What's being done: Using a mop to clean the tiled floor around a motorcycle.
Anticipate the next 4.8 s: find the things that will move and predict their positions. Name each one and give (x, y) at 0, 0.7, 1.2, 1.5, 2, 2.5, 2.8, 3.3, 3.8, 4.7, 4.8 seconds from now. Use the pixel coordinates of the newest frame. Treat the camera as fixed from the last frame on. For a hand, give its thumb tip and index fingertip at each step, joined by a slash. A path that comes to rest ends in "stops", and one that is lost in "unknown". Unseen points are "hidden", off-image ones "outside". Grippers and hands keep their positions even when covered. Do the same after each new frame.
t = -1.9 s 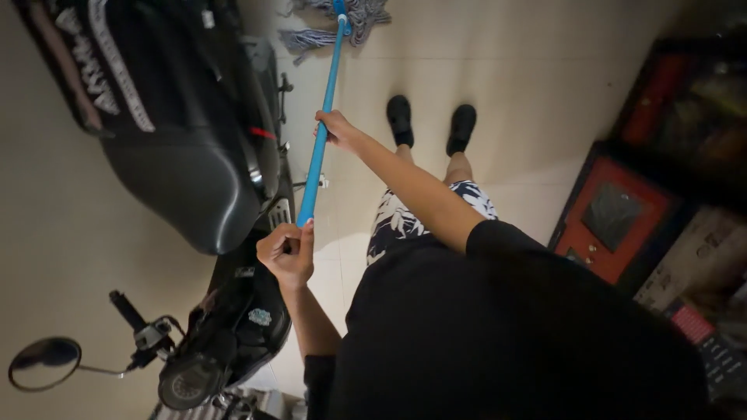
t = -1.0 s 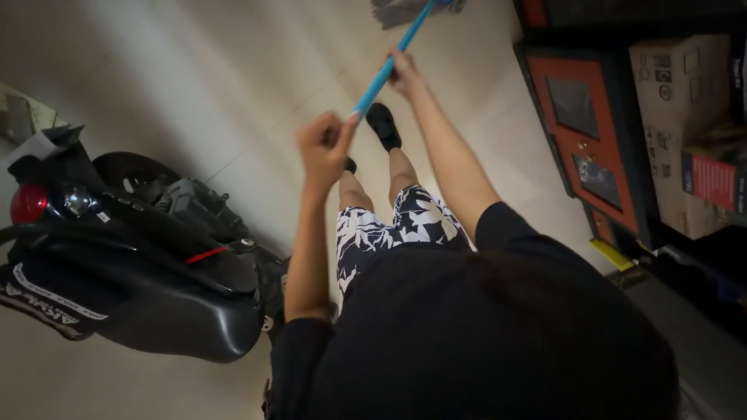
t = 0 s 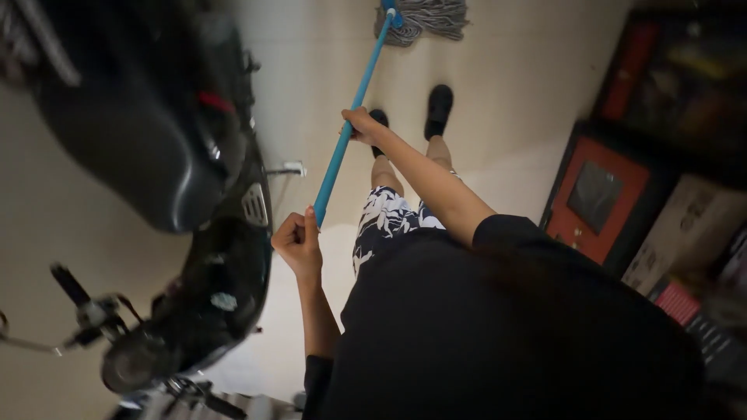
blue-handled string mop: (364, 84) (284, 126) (446, 112) (532, 127) (494, 133) (341, 162) (289, 177) (302, 170) (447, 119) (420, 113) (388, 115)
left hand: (310, 208)/(313, 233) (273, 241)/(273, 262) (382, 194)/(364, 212) (506, 187)/(481, 197) (419, 218)/(424, 222) (302, 305)/(311, 307) (299, 301)/(313, 312) (258, 295)/(275, 307) (389, 206)/(386, 209) (349, 203)/(351, 227) (318, 216)/(324, 241)
right hand: (342, 114)/(346, 118) (285, 148)/(291, 149) (410, 114)/(410, 117) (491, 116)/(489, 120) (454, 132)/(455, 136) (334, 173)/(340, 175) (300, 186)/(305, 184) (301, 168)/(305, 171) (428, 107)/(426, 112) (390, 123)/(389, 126) (360, 133)/(360, 136)

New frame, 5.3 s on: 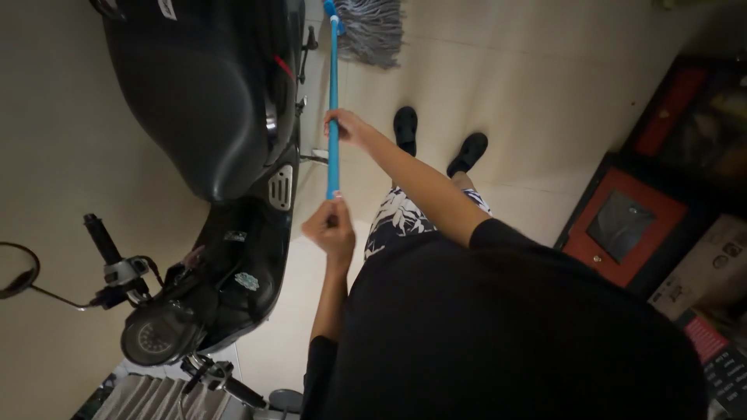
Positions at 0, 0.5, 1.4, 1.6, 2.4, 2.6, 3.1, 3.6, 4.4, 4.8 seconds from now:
blue-handled string mop: (334, 87) (391, 63) (654, 72) (615, 62) (332, 62) (325, 62) (467, 69) (635, 109) (417, 49) (316, 63)
left hand: (338, 194)/(341, 220) (334, 146)/(335, 170) (617, 85)/(587, 110) (560, 99)/(542, 128) (319, 176)/(328, 208) (297, 164)/(304, 197) (401, 129)/(383, 159) (663, 132)/(623, 145) (379, 160)/(381, 192) (275, 169)/(295, 193)
right hand: (324, 117)/(327, 120) (356, 83)/(357, 86) (572, 75)/(571, 79) (529, 75)/(530, 78) (322, 102)/(326, 106) (315, 98)/(318, 102) (418, 82)/(419, 86) (574, 101)/(571, 106) (379, 84)/(382, 85) (301, 102)/(305, 106)

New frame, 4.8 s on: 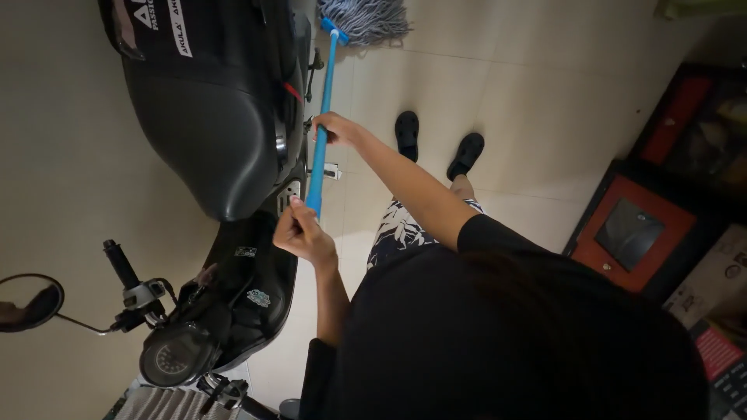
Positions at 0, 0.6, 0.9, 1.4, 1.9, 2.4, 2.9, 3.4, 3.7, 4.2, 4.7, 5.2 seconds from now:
blue-handled string mop: (328, 91) (449, 86) (551, 104) (628, 140) (470, 135) (361, 143) (465, 129) (619, 137) (641, 145) (547, 125) (388, 150) (385, 140)
left hand: (295, 198)/(313, 220) (391, 159)/(383, 190) (508, 154)/(480, 179) (627, 192)/(601, 206) (402, 237)/(409, 259) (304, 260)/(320, 280) (382, 198)/(375, 223) (616, 160)/(582, 172) (638, 155)/(605, 172) (476, 181)/(465, 209) (316, 263)/(330, 285) (290, 237)/(297, 261)
right hand: (312, 124)/(316, 127) (399, 98)/(401, 102) (486, 105)/(486, 108) (569, 129)/(570, 133) (422, 151)/(423, 151) (337, 163)/(340, 164) (411, 133)/(412, 134) (555, 117)/(551, 121) (571, 125)/(569, 130) (475, 129)/(477, 131) (358, 171)/(362, 172) (349, 155)/(352, 158)

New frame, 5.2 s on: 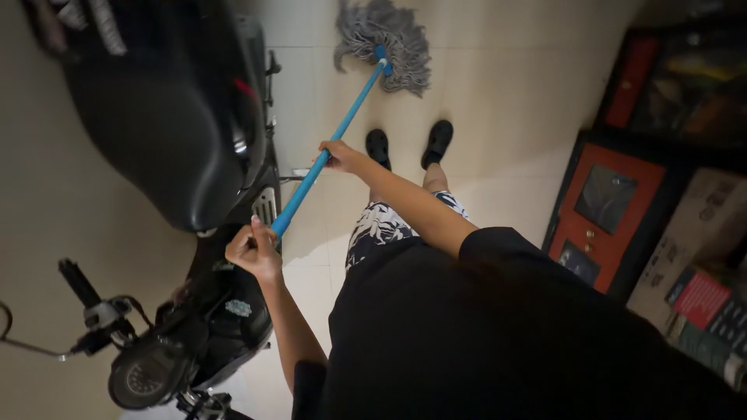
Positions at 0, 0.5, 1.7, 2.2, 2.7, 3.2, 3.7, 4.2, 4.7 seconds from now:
blue-handled string mop: (347, 120) (502, 78) (383, 118) (321, 144) (442, 105) (592, 99) (518, 98) (347, 140) (318, 147)
left hand: (254, 217)/(265, 242) (448, 104)/(427, 126) (338, 226)/(344, 256) (300, 252)/(306, 280) (399, 183)/(384, 210) (612, 122)/(578, 135) (455, 139)/(446, 169) (303, 248)/(314, 278) (313, 243)/(312, 273)
right hand: (318, 147)/(321, 150) (449, 86)/(449, 90) (362, 147)/(365, 150) (318, 165)/(324, 167) (407, 121)/(408, 124) (536, 99)/(536, 103) (459, 111)/(459, 115) (340, 159)/(344, 160) (323, 158)/(326, 159)

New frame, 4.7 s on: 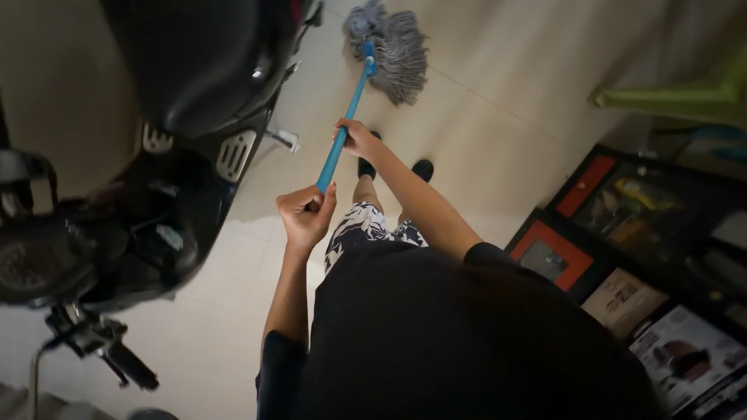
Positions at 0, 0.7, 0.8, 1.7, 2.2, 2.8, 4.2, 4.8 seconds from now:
blue-handled string mop: (354, 104) (522, 155) (537, 166) (478, 156) (345, 150) (402, 152) (436, 149) (308, 131)
left hand: (331, 182)/(315, 211) (500, 204)/(474, 209) (516, 209)/(492, 212) (433, 211)/(420, 236) (294, 248)/(297, 279) (317, 213)/(310, 240) (372, 222)/(354, 245) (256, 236)/(258, 266)
right hand: (336, 123)/(339, 126) (467, 146)/(465, 149) (483, 154)/(481, 157) (433, 158)/(435, 161) (325, 163)/(331, 165) (363, 154)/(365, 157) (390, 152)/(394, 155) (283, 157)/(289, 158)

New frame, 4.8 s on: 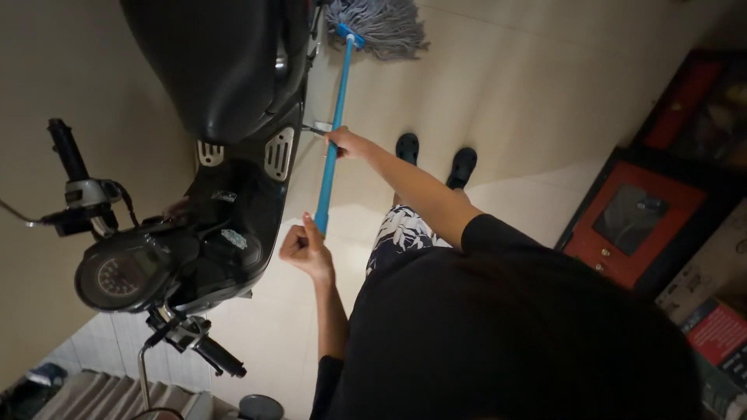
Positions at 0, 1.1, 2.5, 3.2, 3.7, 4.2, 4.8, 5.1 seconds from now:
blue-handled string mop: (340, 105) (604, 108) (355, 107) (507, 103) (627, 136) (552, 83) outside outside
left hand: (306, 214)/(313, 243) (600, 137)/(568, 150) (311, 219)/(327, 245) (481, 182)/(459, 200) (633, 181)/(599, 184) (492, 136)/(484, 168) (332, 94)/(351, 126) (320, 112)/(341, 141)
right hand: (323, 141)/(329, 140) (543, 107)/(542, 112) (329, 140)/(335, 141) (448, 110)/(448, 114) (564, 125)/(564, 129) (493, 93)/(498, 97) (364, 36)/(386, 27) (344, 52)/(359, 44)

